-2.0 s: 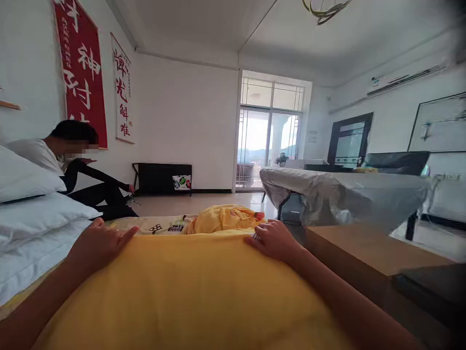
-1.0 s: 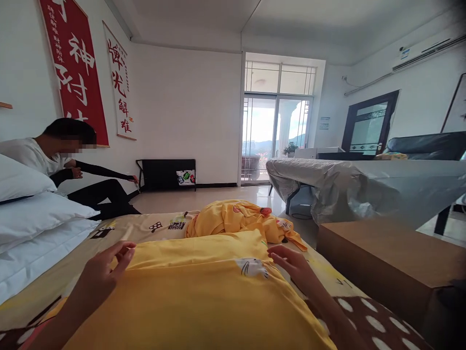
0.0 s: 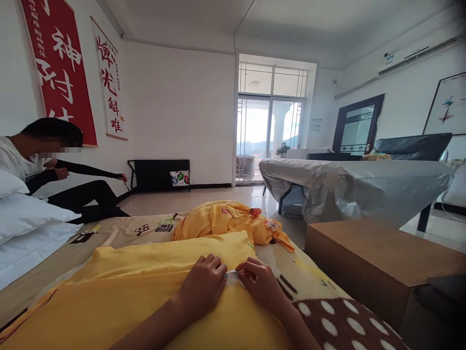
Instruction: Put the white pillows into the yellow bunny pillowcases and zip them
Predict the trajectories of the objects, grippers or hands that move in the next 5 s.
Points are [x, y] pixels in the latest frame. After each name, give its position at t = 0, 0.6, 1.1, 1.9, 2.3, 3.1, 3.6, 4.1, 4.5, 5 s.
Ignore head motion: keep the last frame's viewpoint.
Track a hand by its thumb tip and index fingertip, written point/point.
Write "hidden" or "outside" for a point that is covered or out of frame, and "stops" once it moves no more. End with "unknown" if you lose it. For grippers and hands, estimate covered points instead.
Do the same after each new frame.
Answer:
pillow in yellow bunny pillowcase: [157, 299] [154, 301] [155, 303] [154, 303] [154, 305] [162, 296] [163, 284] [163, 282] [165, 287] [165, 281]
left hand: [223, 277]/[224, 280] [215, 273]/[219, 279] [218, 277]/[224, 280] [229, 309]/[231, 302] [232, 312]/[233, 310] [242, 278]/[247, 286] [242, 271]/[241, 280] [241, 277]/[241, 286] [240, 275]/[242, 281] [236, 270]/[239, 274]
right hand: [241, 273]/[236, 275] [243, 275]/[243, 281] [245, 270]/[246, 272] [257, 287]/[253, 294] [258, 289]/[255, 293] [256, 286]/[257, 292] [253, 279]/[254, 285] [250, 283]/[245, 277] [250, 279]/[250, 283] [248, 273]/[250, 278]

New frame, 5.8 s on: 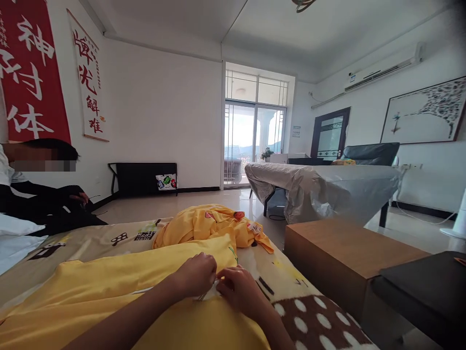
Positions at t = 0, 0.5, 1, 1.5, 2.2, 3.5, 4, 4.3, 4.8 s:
pillow in yellow bunny pillowcase: [138, 299] [137, 301] [133, 304] [138, 300] [132, 302] [142, 315] [143, 318] [125, 320] [136, 317]
left hand: [211, 274]/[212, 281] [200, 284]/[192, 293] [202, 300]/[209, 300] [205, 286]/[207, 287] [185, 309]/[183, 311] unknown
right hand: [223, 286]/[215, 284] [224, 280]/[223, 282] [225, 283]/[223, 285] [226, 281]/[223, 285] [215, 295]/[202, 296] [227, 310]/[209, 310] [233, 314]/[213, 314] [236, 317]/[218, 327] [233, 288]/[223, 285]

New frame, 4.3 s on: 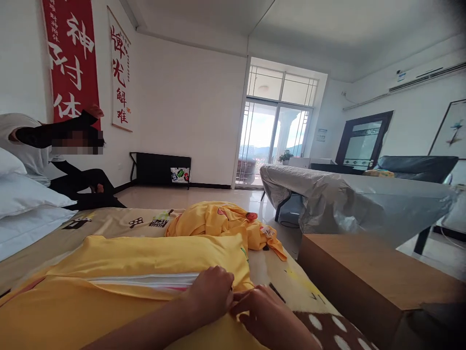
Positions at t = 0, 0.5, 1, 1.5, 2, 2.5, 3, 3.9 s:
pillow in yellow bunny pillowcase: [142, 297] [151, 297] [148, 300] [149, 297] [149, 298] [149, 298] [151, 296] [154, 298]
left hand: [228, 292]/[230, 296] [225, 285]/[229, 291] [222, 284]/[226, 287] [229, 278]/[230, 285] [231, 281]/[232, 283] [228, 286]/[231, 290] [227, 281]/[228, 284] [195, 274]/[191, 279]
right hand: [248, 318]/[229, 324] [245, 288]/[234, 282] [236, 283]/[233, 289] [234, 276]/[235, 280] [234, 276]/[236, 280] [234, 277]/[235, 281] [234, 276]/[237, 282] [237, 277]/[233, 282]

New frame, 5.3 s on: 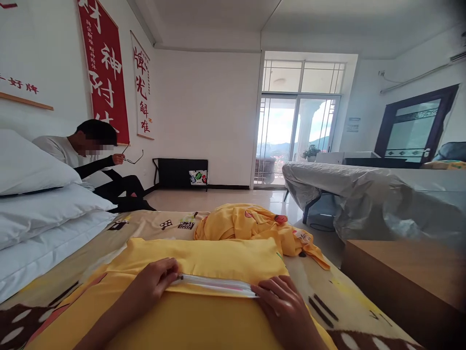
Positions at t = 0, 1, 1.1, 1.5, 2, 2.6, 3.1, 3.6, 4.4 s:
pillow in yellow bunny pillowcase: [193, 299] [270, 296] [285, 290] [249, 280] [248, 280] [253, 283] [262, 284] stops
left hand: [181, 273]/[174, 284] [225, 287]/[225, 293] [225, 286]/[229, 289] [235, 291]/[237, 300] [238, 336]/[238, 349] [176, 299]/[169, 312] [164, 286]/[165, 296] [156, 278]/[157, 287] [158, 280]/[154, 294]

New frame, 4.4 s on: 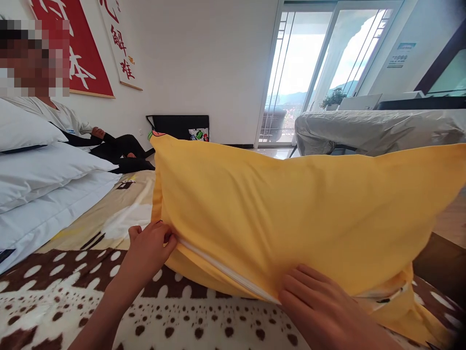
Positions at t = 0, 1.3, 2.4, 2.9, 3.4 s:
pillow in yellow bunny pillowcase: [288, 238] [276, 247] [235, 211] [224, 242] [204, 301]
left hand: [172, 234]/[170, 244] [133, 201]/[139, 201] unknown
right hand: [289, 295]/[293, 324] [282, 330]/[298, 349] unknown

